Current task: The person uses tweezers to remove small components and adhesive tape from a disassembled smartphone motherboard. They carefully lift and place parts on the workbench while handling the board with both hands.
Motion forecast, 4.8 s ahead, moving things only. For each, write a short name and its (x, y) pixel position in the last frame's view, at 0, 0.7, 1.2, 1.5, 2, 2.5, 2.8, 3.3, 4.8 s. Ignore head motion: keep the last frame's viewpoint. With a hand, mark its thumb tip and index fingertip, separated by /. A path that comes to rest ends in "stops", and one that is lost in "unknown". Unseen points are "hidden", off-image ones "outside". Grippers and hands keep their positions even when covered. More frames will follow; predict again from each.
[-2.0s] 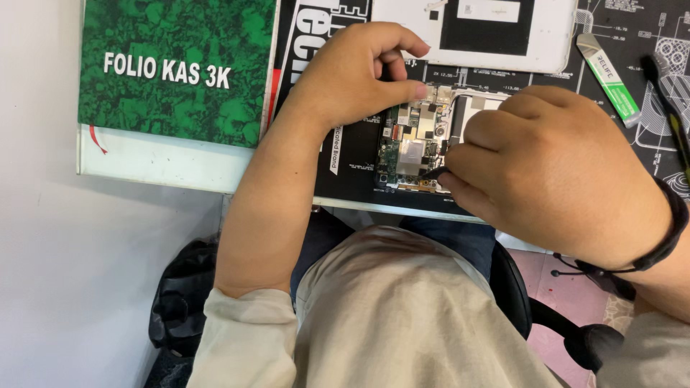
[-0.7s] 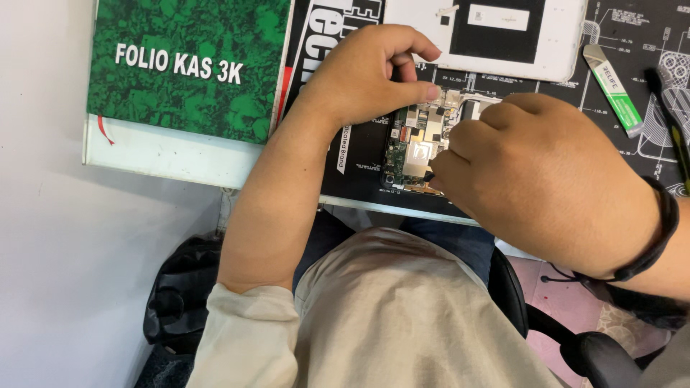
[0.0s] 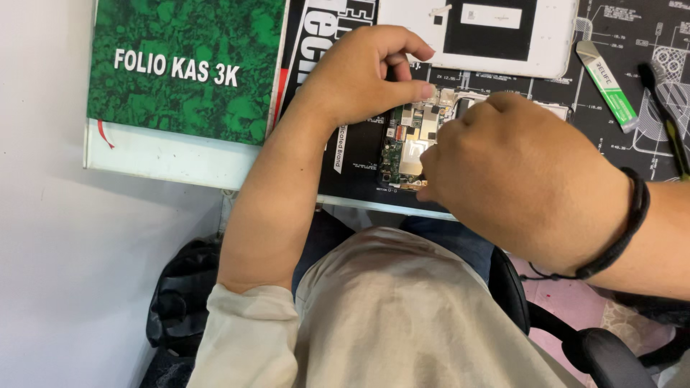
slim dark metal hand tool (tweezers or precision screwdriver): hidden hidden hidden hidden (523, 68) (514, 67) (508, 70) (509, 64) (433, 175)
left hand: (426, 100)/(427, 60) (428, 96)/(428, 56) (428, 95)/(429, 57) (428, 95)/(429, 57) (433, 69)/(430, 58) (444, 79)/(444, 58) (444, 75)/(444, 56) (439, 82)/(443, 28) (428, 94)/(434, 55)
right hand: (432, 189)/(469, 172) (443, 183)/(467, 177) (437, 186)/(433, 160) (454, 184)/(448, 168) (549, 54)/(548, 50) (538, 47)/(530, 73) (534, 43)/(530, 77) (539, 41)/(534, 70) (451, 183)/(458, 171)

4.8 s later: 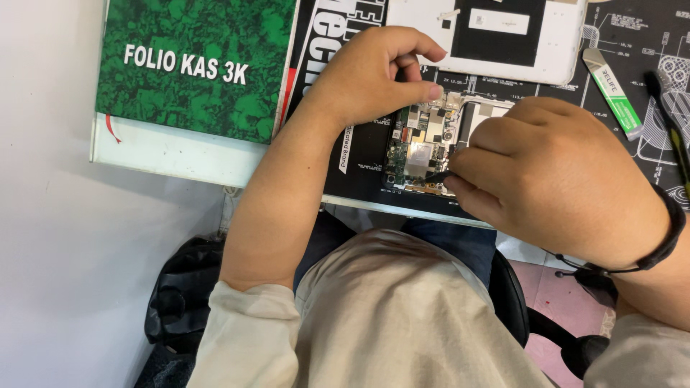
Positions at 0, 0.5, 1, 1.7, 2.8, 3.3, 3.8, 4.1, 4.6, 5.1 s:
right hand: (456, 186)/(464, 174) (451, 185)/(468, 178) (448, 190)/(455, 183) (434, 186)/(441, 176) (450, 187)/(454, 186) (451, 198)/(459, 192) (415, 208)/(454, 187) (438, 194)/(446, 179) (465, 195)/(419, 177) (468, 201)/(448, 183)

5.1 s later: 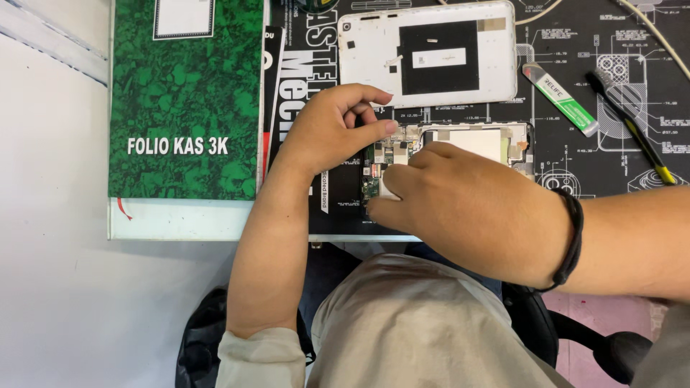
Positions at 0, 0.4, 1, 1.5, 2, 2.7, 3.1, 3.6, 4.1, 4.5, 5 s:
slim dark metal hand tool (tweezers or precision screwdriver): hidden (411, 194) (460, 97) (451, 103) (444, 105) (418, 198) (405, 203) hidden hidden hidden hidden
left hand: (393, 132)/(389, 105) (390, 132)/(388, 107) (394, 126)/(393, 102) (397, 115)/(395, 100) (400, 125)/(399, 100) (380, 94)/(378, 96) (383, 95)/(379, 97) stops
right hand: (421, 220)/(401, 207) (432, 207)/(423, 184) (485, 83)/(483, 97) (468, 87)/(468, 105) (459, 91)/(465, 107) (433, 198)/(443, 185) (421, 199)/(442, 198) (414, 204)/(436, 204) (417, 212)/(429, 209) (414, 210)/(422, 207) (412, 218)/(427, 212)

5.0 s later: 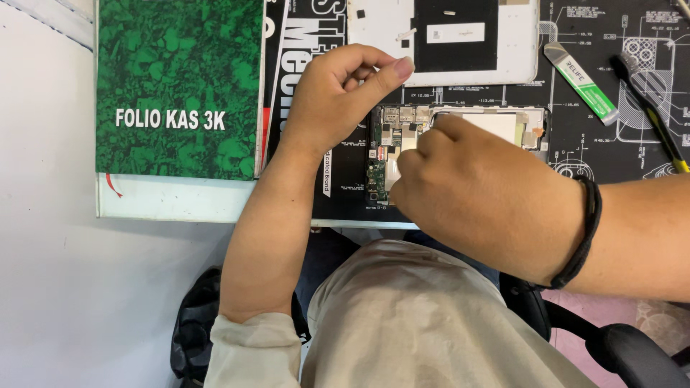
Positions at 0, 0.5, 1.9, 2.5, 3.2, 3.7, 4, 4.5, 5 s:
slim dark metal hand tool (tweezers or precision screwdriver): hidden hidden (480, 63) (474, 79) (452, 176) (440, 192) hidden hidden hidden
left hand: (402, 71)/(394, 73) (402, 69)/(394, 73) (402, 72)/(406, 75) (413, 89)/(409, 76) (411, 93)/(401, 69) (407, 87)/(396, 69) stops
right hand: (427, 205)/(443, 199) (437, 200)/(416, 188) (504, 53)/(500, 51) (485, 77)/(487, 72) (471, 181)/(483, 166) (451, 194)/(468, 181) (451, 197)/(470, 192) (452, 207)/(459, 202) (455, 210)/(415, 197)

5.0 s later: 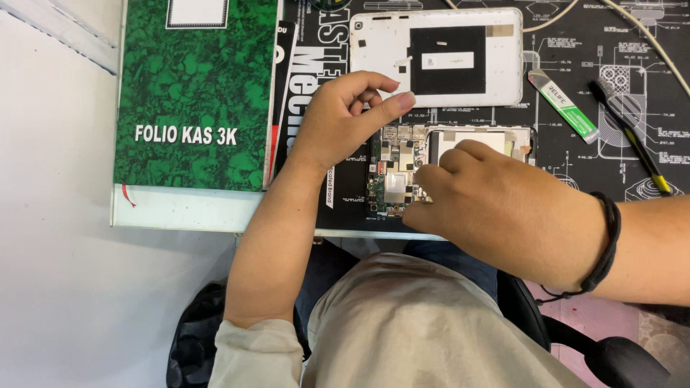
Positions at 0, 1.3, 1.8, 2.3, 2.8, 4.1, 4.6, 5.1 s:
slim dark metal hand tool (tweezers or precision screwdriver): hidden (433, 205) (486, 134) (471, 107) (461, 110) (457, 126) (444, 131) (439, 129)
left hand: (407, 104)/(397, 92) (407, 105)/(397, 91) (403, 103)/(401, 98) (413, 122)/(408, 113) (412, 115)/(410, 106) (399, 117)/(394, 112) stops
right hand: (455, 218)/(417, 206) (458, 221)/(449, 200) (502, 135)/(500, 123) (489, 98)/(485, 101) (480, 106)/(483, 102) (476, 119)/(487, 111) (459, 122)/(472, 113) (422, 131)/(450, 114)

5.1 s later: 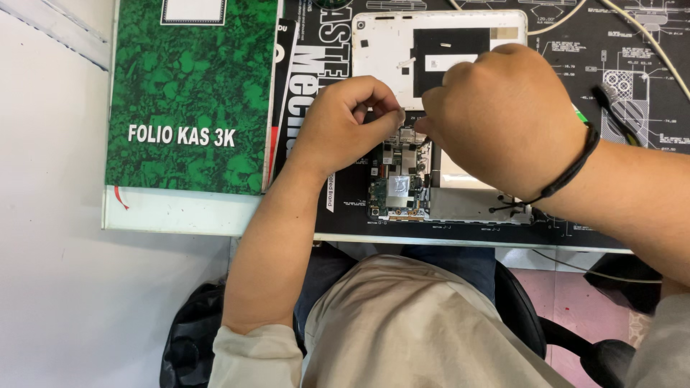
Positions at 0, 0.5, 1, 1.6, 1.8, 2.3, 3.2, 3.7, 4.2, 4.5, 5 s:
slim dark metal hand tool (tweezers or precision screwdriver): (442, 132) (436, 130) (433, 135) (438, 133) (437, 135) (452, 127) (464, 107) (458, 110) (472, 90) (483, 66) (469, 81)
left hand: (397, 120)/(395, 115) (399, 121)/(395, 114) (401, 119)/(396, 112) (401, 121)/(396, 112) (401, 120)/(396, 112) (406, 122)/(397, 114) (409, 119)/(409, 103) (414, 121)/(415, 101) (403, 101)/(401, 95) (402, 104)/(397, 102) (403, 132)/(396, 115)
right hand: (424, 133)/(453, 117) (440, 124)/(445, 114) (449, 116)/(434, 106) (444, 129)/(432, 109) (446, 127)/(445, 105) (467, 129)/(456, 119) (486, 93)/(483, 106) (474, 100)/(476, 113) (492, 85)/(489, 84) (507, 74)/(499, 61) (495, 95)/(496, 90)

